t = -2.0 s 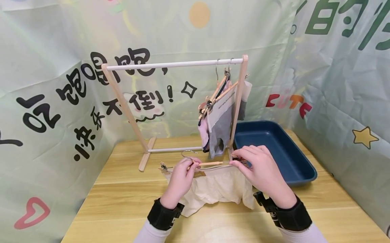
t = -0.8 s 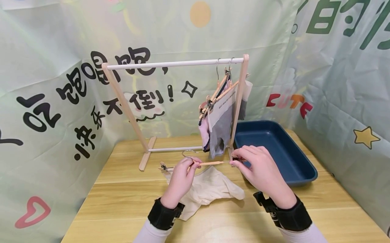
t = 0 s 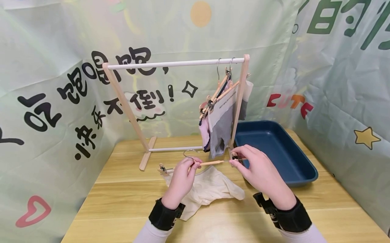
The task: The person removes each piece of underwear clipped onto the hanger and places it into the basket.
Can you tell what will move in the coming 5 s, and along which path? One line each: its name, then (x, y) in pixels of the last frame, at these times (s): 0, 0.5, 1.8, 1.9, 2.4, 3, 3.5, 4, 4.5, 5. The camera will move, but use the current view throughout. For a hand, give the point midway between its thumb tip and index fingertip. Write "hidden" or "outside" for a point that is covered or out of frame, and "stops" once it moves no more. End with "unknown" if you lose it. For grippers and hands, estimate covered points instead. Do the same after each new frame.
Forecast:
wooden clip hanger: (196, 165) (197, 165) (208, 168) (208, 168) (210, 171) (214, 169) (223, 163) (236, 160) (239, 159) (240, 160)
left hand: (204, 164) (204, 165) (210, 172) (211, 171) (214, 169) (213, 166) (191, 156) (195, 159) (199, 160) (199, 159)
right hand: (234, 159) (228, 159) (212, 175) (211, 175) (212, 174) (221, 169) (230, 166) (240, 161) (245, 162) (244, 164)

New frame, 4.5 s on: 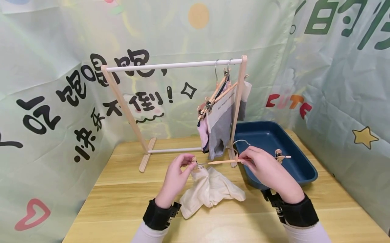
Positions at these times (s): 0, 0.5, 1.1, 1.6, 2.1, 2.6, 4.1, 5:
right hand: (244, 163) (243, 164) (245, 169) stops

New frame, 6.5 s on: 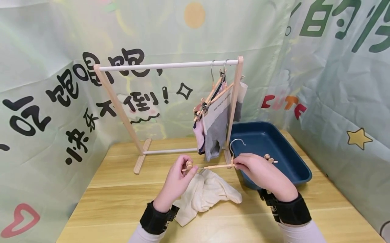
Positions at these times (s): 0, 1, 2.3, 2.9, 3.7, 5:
wooden clip hanger: (233, 165) (230, 165) (226, 161) (215, 152) (188, 139) (151, 126)
left hand: (198, 167) (198, 172) (192, 170) (179, 168) (149, 165) (113, 163)
right hand: (238, 168) (235, 169) (231, 162) (239, 161) (234, 163) (229, 165)

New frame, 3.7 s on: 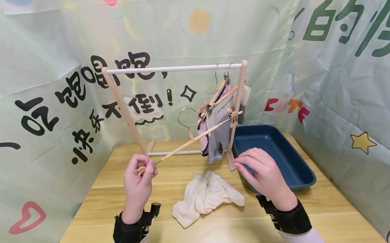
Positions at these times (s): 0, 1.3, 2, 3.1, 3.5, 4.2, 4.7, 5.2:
wooden clip hanger: (193, 140) (156, 127) (144, 122) (139, 124) (141, 123) (142, 123) (145, 123) (146, 123)
cream underwear: (206, 196) (206, 196) (206, 196) (206, 196) (206, 196) (206, 196) (206, 196) (192, 196)
left hand: (154, 165) (119, 162) (112, 160) (113, 157) (115, 156) (117, 155) stops
right hand: (237, 165) (233, 166) (229, 169) (222, 173) (208, 183) (199, 192) (201, 195) (201, 198)

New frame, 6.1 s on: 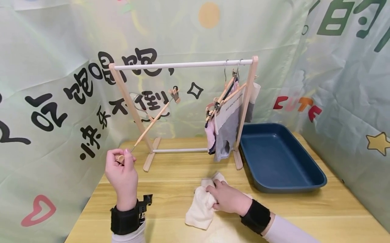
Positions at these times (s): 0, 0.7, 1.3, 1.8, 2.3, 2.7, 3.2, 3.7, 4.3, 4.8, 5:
cream underwear: (206, 200) (214, 214) (222, 199) (224, 190) (226, 184) (233, 173) (244, 162) (252, 151) (260, 146) (266, 146) (266, 146)
right hand: (214, 201) (221, 206) (230, 189) (234, 182) (238, 175) (246, 165) (257, 156) (267, 148) (276, 145) (281, 145) (282, 146)

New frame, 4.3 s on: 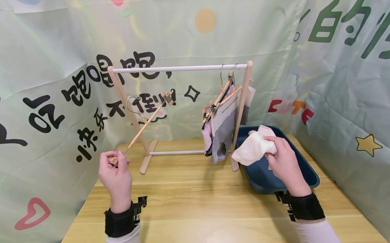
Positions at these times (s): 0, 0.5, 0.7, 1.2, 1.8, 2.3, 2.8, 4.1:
cream underwear: (255, 146) (260, 146) (260, 146) (261, 149) (261, 154) (260, 157) (260, 160) (261, 166)
right hand: (270, 146) (275, 147) (276, 147) (276, 149) (275, 153) (274, 156) (274, 159) (274, 166)

